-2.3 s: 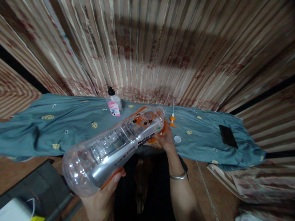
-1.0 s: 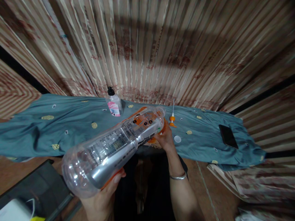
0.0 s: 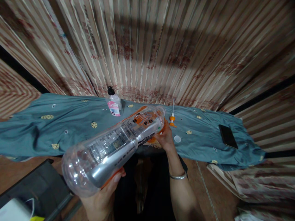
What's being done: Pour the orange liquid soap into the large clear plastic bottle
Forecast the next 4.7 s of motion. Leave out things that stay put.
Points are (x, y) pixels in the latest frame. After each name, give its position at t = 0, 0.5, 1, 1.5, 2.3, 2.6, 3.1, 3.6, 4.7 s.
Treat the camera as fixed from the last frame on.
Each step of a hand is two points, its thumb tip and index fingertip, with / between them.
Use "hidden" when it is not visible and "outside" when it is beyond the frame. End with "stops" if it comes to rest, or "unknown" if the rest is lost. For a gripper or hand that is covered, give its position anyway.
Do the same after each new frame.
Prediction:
left hand: (125, 166)/(85, 143) (125, 164)/(83, 142) (124, 164)/(86, 141) (124, 167)/(85, 144) (125, 165)/(89, 144) (125, 164)/(92, 146) (123, 164)/(85, 141) (126, 166)/(84, 143) (126, 164)/(85, 143)

